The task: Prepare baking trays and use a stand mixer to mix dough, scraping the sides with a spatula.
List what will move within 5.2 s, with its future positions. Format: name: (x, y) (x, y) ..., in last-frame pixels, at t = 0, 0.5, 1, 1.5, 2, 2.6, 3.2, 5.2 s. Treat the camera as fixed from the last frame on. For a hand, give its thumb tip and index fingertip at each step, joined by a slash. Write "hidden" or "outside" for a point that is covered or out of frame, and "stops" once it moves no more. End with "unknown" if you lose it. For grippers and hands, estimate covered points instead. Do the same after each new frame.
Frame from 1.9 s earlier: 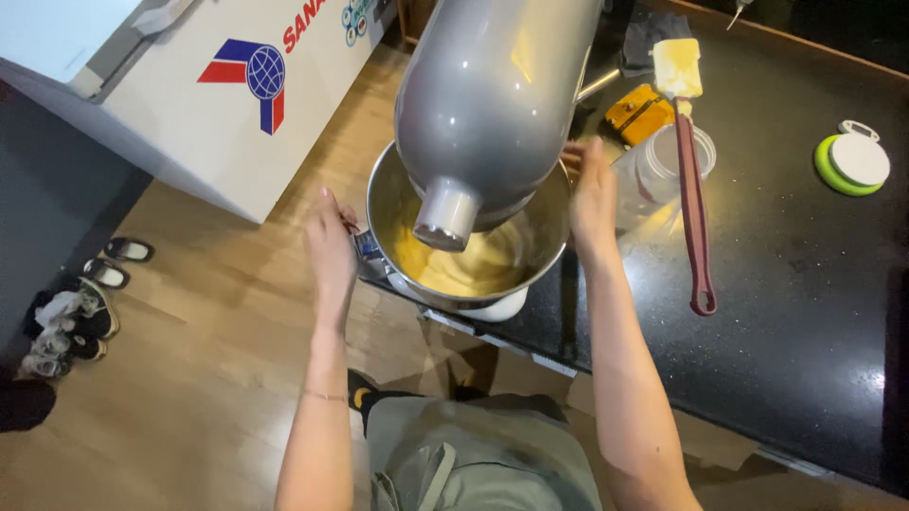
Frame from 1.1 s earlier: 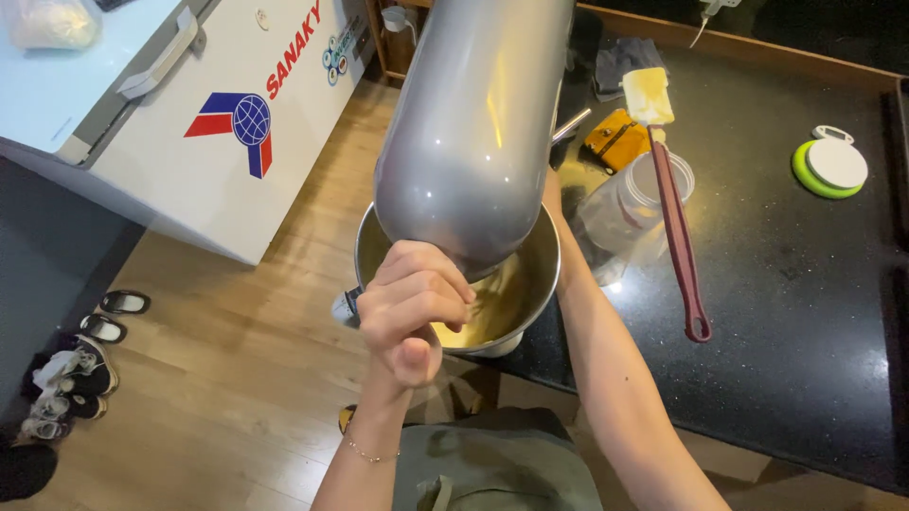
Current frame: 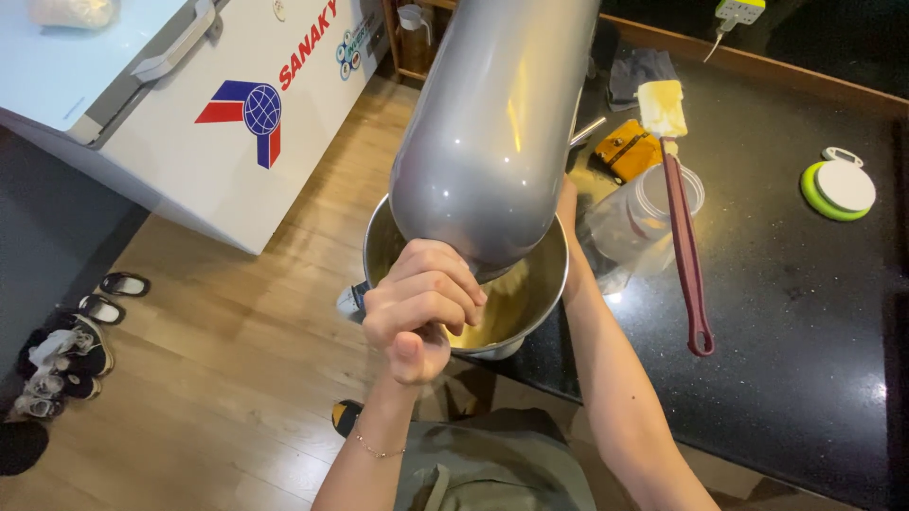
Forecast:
silver tilt-head stand mixer: (490, 125) (490, 131) (491, 131) (490, 126) (488, 131) (492, 129) (491, 131) (476, 148)
left hand: (405, 336)/(453, 326) (395, 344)/(449, 330) (390, 352)/(446, 334) (375, 355)/(443, 331) (381, 353)/(444, 330) (378, 356)/(450, 332) (376, 364)/(445, 335) (291, 185)/(326, 192)
right hand: (516, 178)/(519, 164) (526, 210)/(526, 199) (529, 185)/(525, 175) (520, 165)/(512, 156) (532, 176)/(525, 170) (519, 181)/(514, 174) (536, 180)/(534, 171) unknown

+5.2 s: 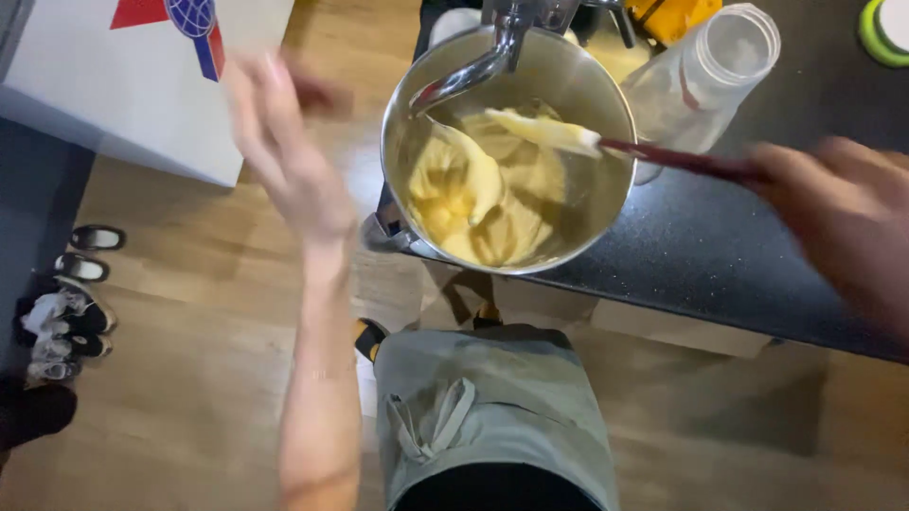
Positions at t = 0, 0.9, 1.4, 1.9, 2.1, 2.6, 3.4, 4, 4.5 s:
spatula with dark red handle and white blade: hidden (610, 39) (629, 183) (642, 278) (582, 287) (485, 213) (649, 106) (751, 124) (707, 96)
left hand: (284, 75)/(330, 83) (349, 186)/(393, 229) (432, 228)/(415, 201) (438, 242)/(418, 219) (430, 246)/(417, 224) (425, 245)/(419, 222) (435, 247)/(415, 230) (438, 232)/(397, 217) (444, 235)/(403, 221)

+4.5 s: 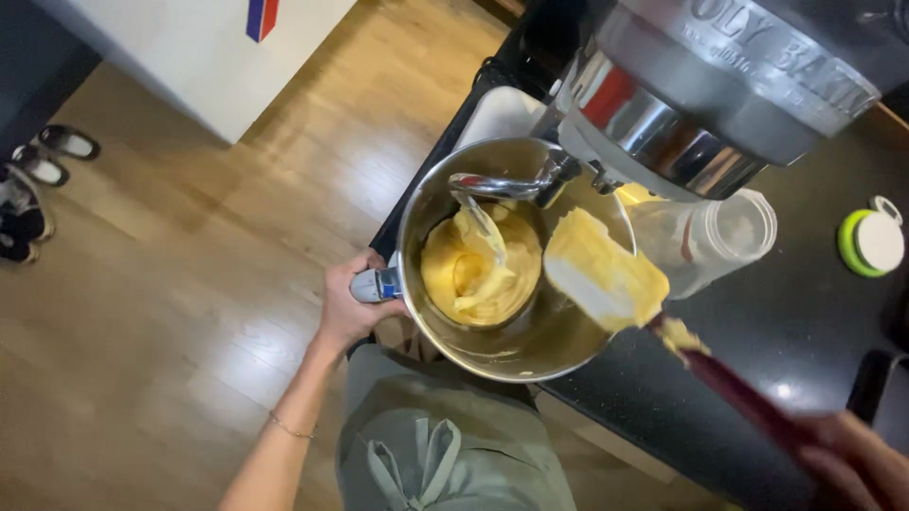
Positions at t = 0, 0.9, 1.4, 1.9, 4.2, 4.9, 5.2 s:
spatula with dark red handle and white blade: (687, 304) (666, 242) (640, 384) (494, 380) (795, 326) (759, 266) (759, 266)
silver tilt-head stand mixer: (724, 71) (724, 71) (724, 71) (724, 71) (762, 9) (644, 139) (636, 121)

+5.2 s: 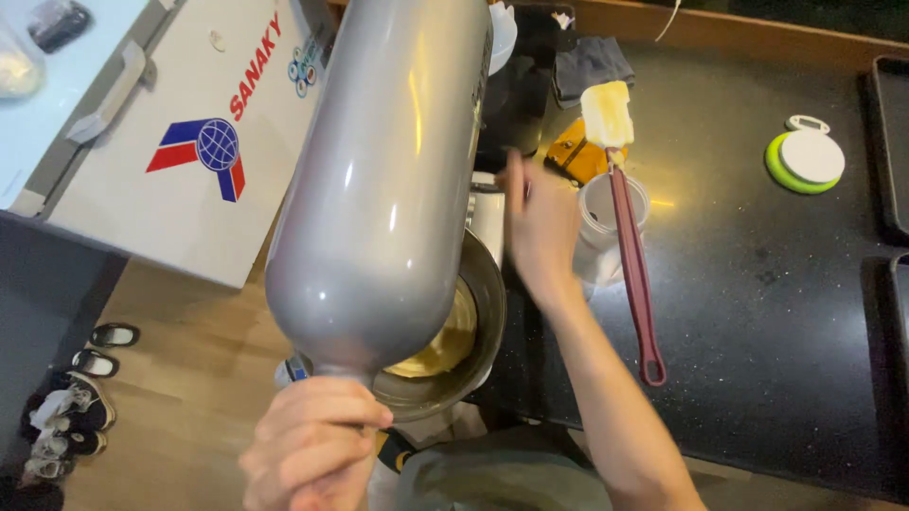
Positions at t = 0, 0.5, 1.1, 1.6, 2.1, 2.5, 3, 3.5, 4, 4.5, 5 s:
silver tilt-head stand mixer: (386, 170) (380, 185) (392, 188) (385, 197) (384, 212) (379, 217) (382, 218) (376, 242) stops
left hand: (357, 438)/(353, 434) (338, 444)/(348, 445) (303, 487)/(352, 421) (307, 493)/(352, 422) outside/(361, 422) outside/(359, 414) outside/(359, 423) (246, 333)/(283, 332) (259, 322)/(298, 336) (263, 322)/(299, 335) (284, 314)/(313, 330)
right hand: (507, 156)/(509, 174) (522, 85)/(496, 119) (476, 185)/(473, 187) (489, 182)/(486, 195) (477, 189)/(480, 197) (467, 198)/(469, 195) (487, 183)/(484, 186) (474, 221)/(463, 207) (471, 219)/(476, 195) (472, 215)/(482, 189) (481, 235)/(474, 211)

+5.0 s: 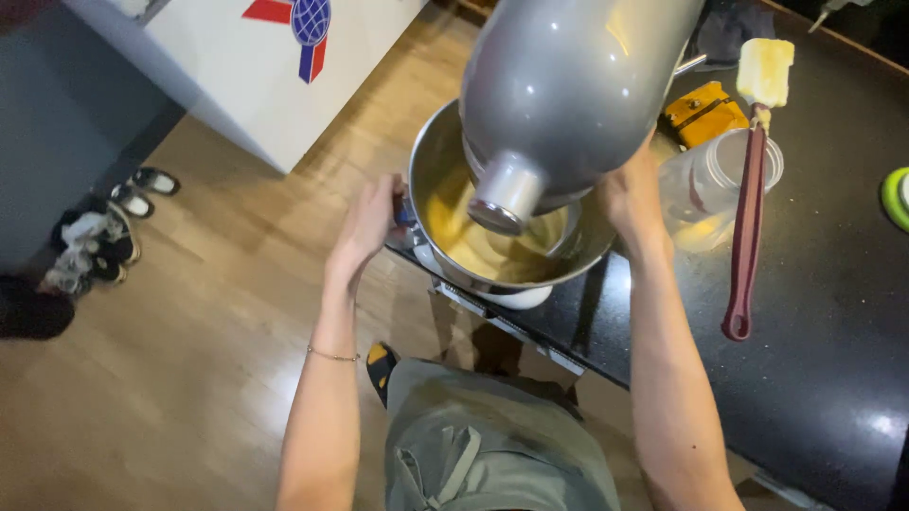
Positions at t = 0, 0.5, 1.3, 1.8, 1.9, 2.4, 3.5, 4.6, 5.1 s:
left hand: (387, 173)/(404, 202) (389, 174)/(404, 197) (374, 170)/(393, 191) (375, 168)/(392, 193) (375, 170)/(393, 196) (375, 169)/(393, 195) (364, 171)/(386, 198) unknown
right hand: (606, 154)/(609, 126) (606, 171)/(608, 150) (618, 140)/(631, 130) (624, 138)/(639, 133) (622, 138)/(640, 133) (624, 129)/(636, 135) (627, 121)/(628, 139) (617, 153)/(639, 135) (610, 166)/(625, 145)

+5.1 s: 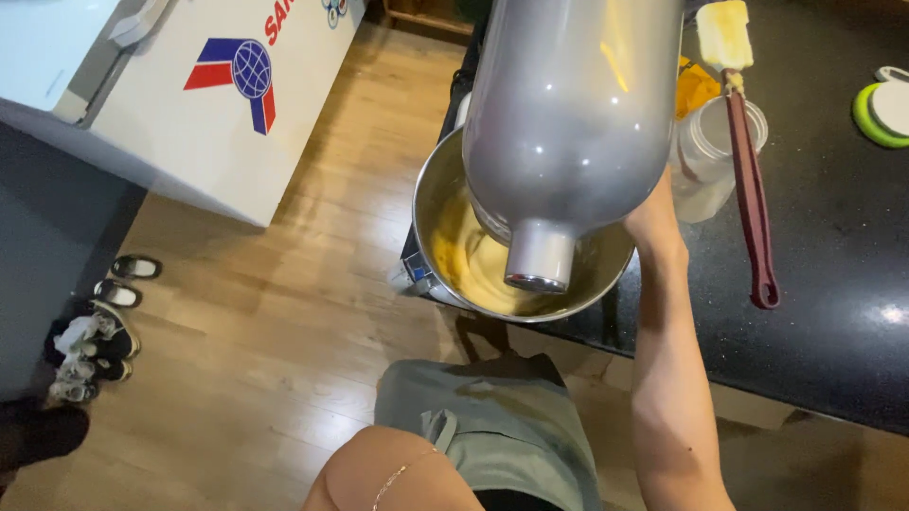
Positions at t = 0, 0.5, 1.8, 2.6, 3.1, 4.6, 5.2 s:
right hand: (604, 167)/(613, 143) (589, 159)/(618, 132) (597, 167)/(595, 144) (597, 171)/(598, 133) (608, 129)/(608, 140) (565, 118)/(554, 120) (593, 160)/(610, 121)

